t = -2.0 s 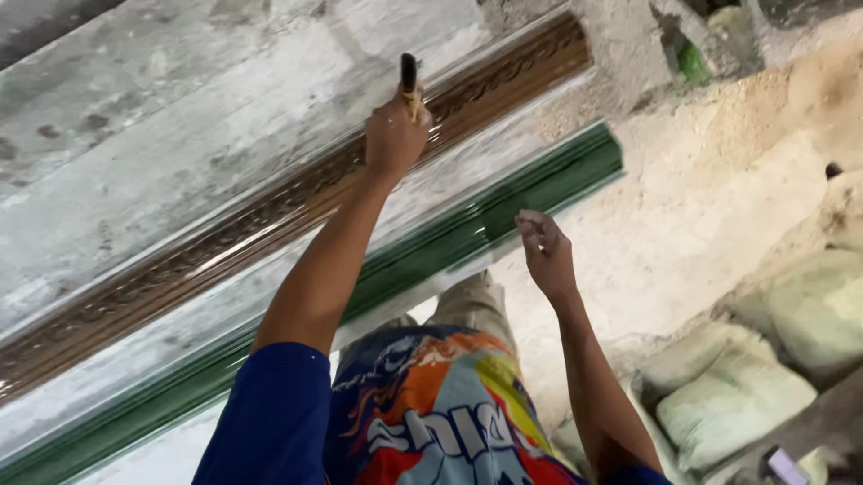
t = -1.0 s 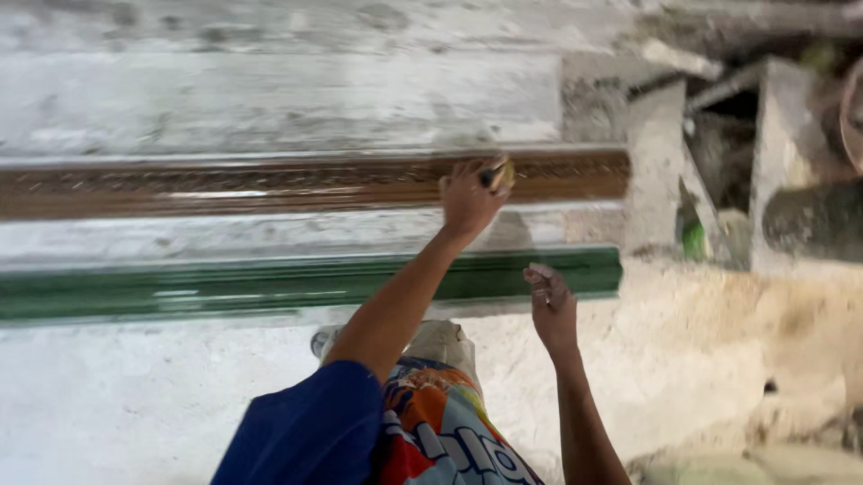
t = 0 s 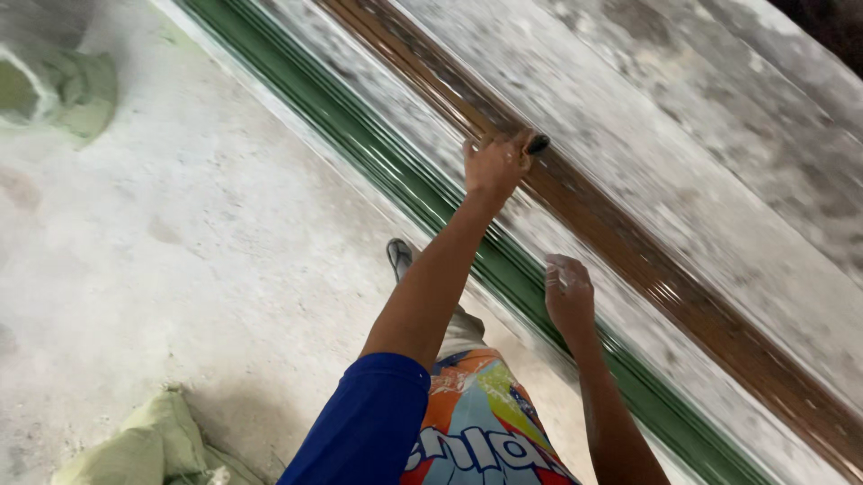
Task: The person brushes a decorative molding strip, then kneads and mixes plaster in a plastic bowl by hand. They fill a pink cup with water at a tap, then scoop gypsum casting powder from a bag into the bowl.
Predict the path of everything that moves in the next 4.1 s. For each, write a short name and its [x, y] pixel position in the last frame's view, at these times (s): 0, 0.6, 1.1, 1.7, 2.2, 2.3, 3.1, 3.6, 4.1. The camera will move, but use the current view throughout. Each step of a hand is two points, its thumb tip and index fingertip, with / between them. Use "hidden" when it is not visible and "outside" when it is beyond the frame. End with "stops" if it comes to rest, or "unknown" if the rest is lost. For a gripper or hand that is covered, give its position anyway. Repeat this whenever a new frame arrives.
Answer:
wide paintbrush with wooden handle: [523, 150] outside outside outside outside outside stops
left hand: [526, 152]/[531, 124] outside outside outside outside outside outside outside outside
right hand: [551, 266]/[549, 260] [386, 97]/[387, 96] [318, 38]/[325, 35] outside outside outside outside outside outside

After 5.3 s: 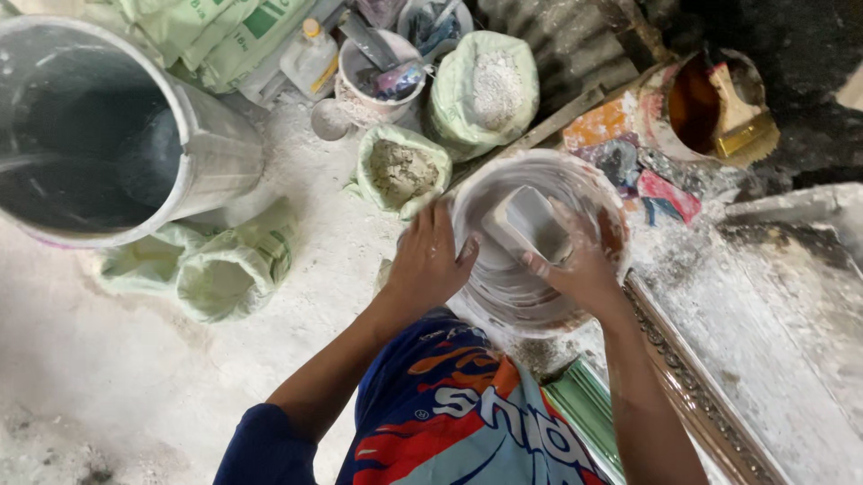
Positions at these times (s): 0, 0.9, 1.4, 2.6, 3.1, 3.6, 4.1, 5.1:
terracotta-colored plastic mixing bowl: [537, 242] [522, 247] [517, 250] [496, 236] [508, 259] [503, 259] [508, 285] [481, 341]
small rectangular plastic scoop cup: [534, 224] [643, 211] [641, 218] stops
left hand: [476, 236]/[448, 193] [481, 184]/[480, 166] [517, 225]/[501, 172] [471, 176]/[472, 139] [477, 226]/[476, 187] [482, 169]/[495, 183] [487, 212]/[500, 222] [483, 262]/[493, 272]
right hand: [523, 260]/[554, 204] [622, 214]/[675, 209] [564, 245]/[574, 230] [554, 261]/[551, 241] [574, 270]/[588, 239] [568, 292]/[554, 267] [584, 343]/[567, 308] [543, 370]/[528, 331]

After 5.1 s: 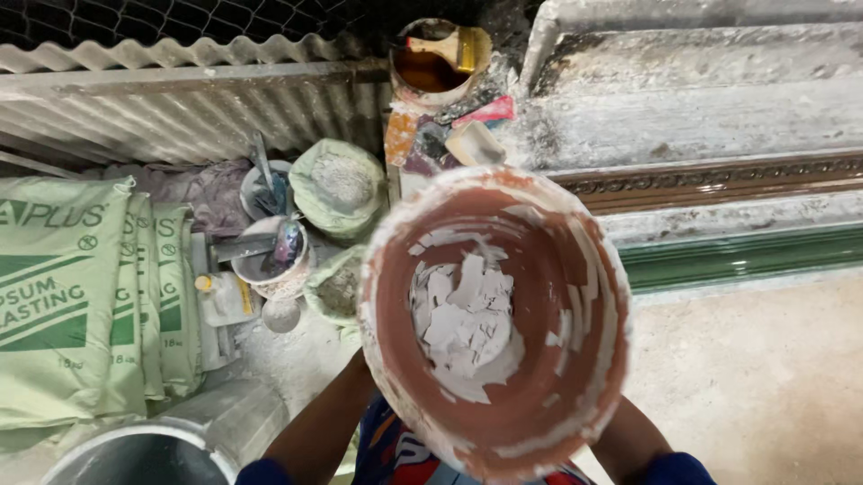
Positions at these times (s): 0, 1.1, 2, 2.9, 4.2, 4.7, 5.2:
terracotta-colored plastic mixing bowl: [494, 321] [498, 306] [421, 246] [423, 246] [402, 262] stops
putty knife with purple and yellow handle: [431, 145] [447, 162] [396, 221] [415, 226] [389, 238] hidden hidden
left hand: [433, 279]/[448, 275] [494, 193]/[486, 166] [420, 257]/[400, 242] [414, 260]/[417, 241] [401, 248]/[399, 245] [403, 260]/[401, 263] [411, 267]/[411, 266]
right hand: [544, 289]/[511, 279] [565, 308]/[565, 280] [460, 180]/[456, 171] [464, 159]/[442, 174] [405, 219]/[394, 199] stops

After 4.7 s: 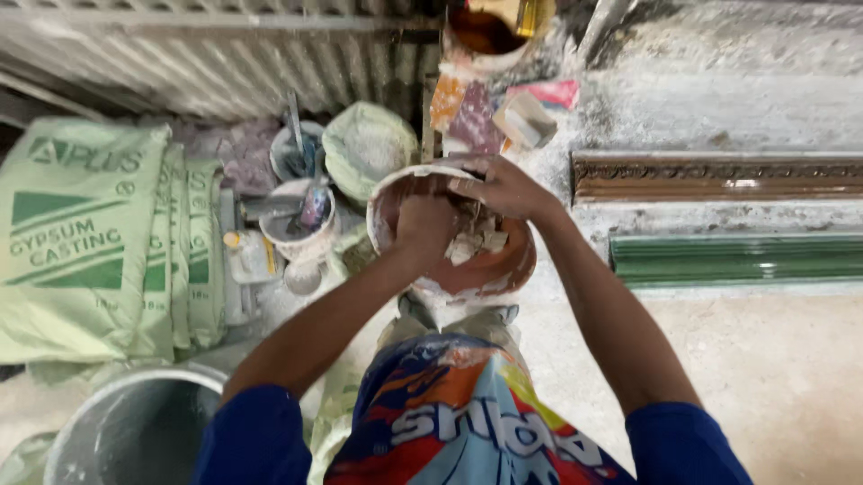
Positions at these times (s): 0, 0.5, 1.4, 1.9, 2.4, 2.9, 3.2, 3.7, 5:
terracotta-colored plastic mixing bowl: [452, 233] [450, 233] [461, 235] [440, 224] [437, 218] [440, 214] [440, 216] [440, 212] [462, 217]
putty knife with purple and yellow handle: hidden hidden [475, 226] [437, 223] [396, 219] [376, 171] [385, 160] [381, 242] [502, 288]
left hand: [443, 228]/[440, 231] [450, 236]/[449, 235] [482, 248]/[474, 249] [428, 223]/[422, 226] [377, 214]/[374, 174] [356, 197]/[365, 185] [349, 182]/[356, 172] [362, 254]/[356, 244] [476, 342]/[474, 336]
right hand: [454, 189]/[438, 168] [453, 187]/[441, 166] [457, 193]/[443, 166] [434, 166]/[424, 148] [433, 161]/[432, 150] [432, 151]/[430, 148] [430, 149]/[430, 153] [440, 145]/[441, 145] [522, 168]/[514, 154]

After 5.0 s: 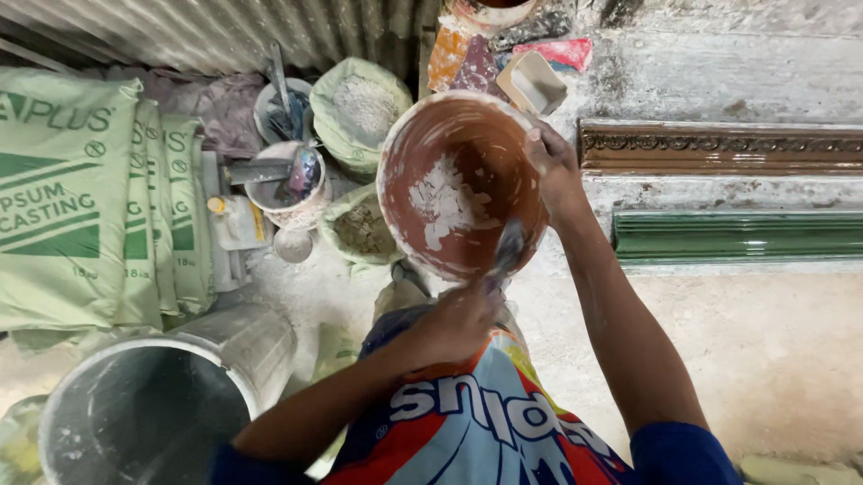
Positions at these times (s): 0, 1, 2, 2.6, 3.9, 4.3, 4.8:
terracotta-colored plastic mixing bowl: [464, 186] [463, 210] [522, 227] [507, 221] [474, 187] [377, 133] [329, 144]
putty knife with purple and yellow handle: [503, 261] [519, 234] [503, 220] [522, 212] hidden hidden hidden
left hand: [474, 316]/[472, 310] [517, 270]/[520, 264] [485, 226]/[478, 226] [523, 238]/[525, 228] [457, 195]/[453, 185] [388, 170]/[383, 163] [341, 172]/[338, 163]
right hand: [532, 134]/[522, 117] [553, 192]/[562, 181] [590, 193]/[579, 181] [568, 211]/[571, 164] [538, 220]/[527, 150] [436, 211]/[404, 195] [389, 199]/[352, 206]

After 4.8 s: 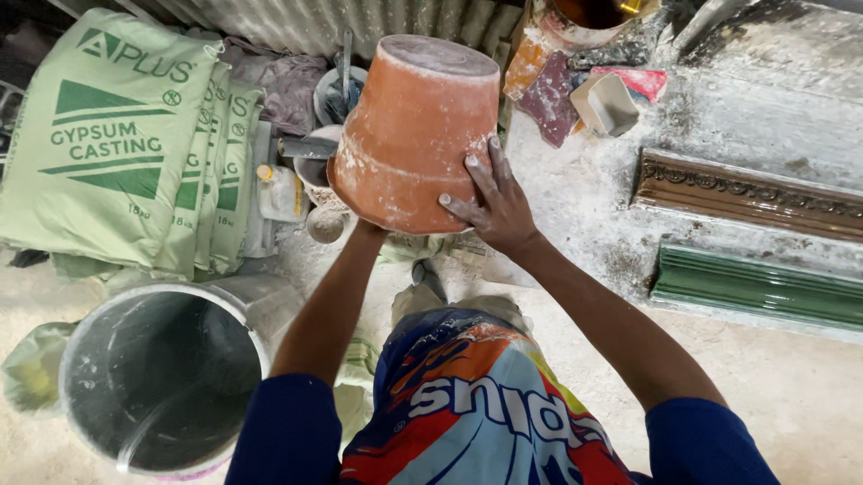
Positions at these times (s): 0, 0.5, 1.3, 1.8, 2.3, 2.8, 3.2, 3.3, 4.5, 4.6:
wide paintbrush with wooden handle: outside outside outside outside outside outside outside outside [547, 250] [543, 235]
terracotta-colored plastic mixing bowl: [418, 135] [412, 143] [568, 180] [601, 205] [565, 220] [552, 225] [554, 216] [558, 212] [550, 198] [553, 203]
left hand: [418, 163]/[414, 154] [397, 178]/[394, 166] [494, 148]/[483, 132] [573, 82]/[559, 69] outside outside outside outside [575, 244]/[563, 230] [590, 250]/[584, 236]
right hand: [465, 195]/[435, 194] [457, 210]/[441, 212] [633, 209]/[634, 185] [661, 211]/[659, 183] [621, 209]/[610, 199] [615, 218]/[606, 198] [616, 207]/[604, 199] [616, 208]/[597, 209] [586, 262]/[623, 217] [596, 252]/[627, 211]

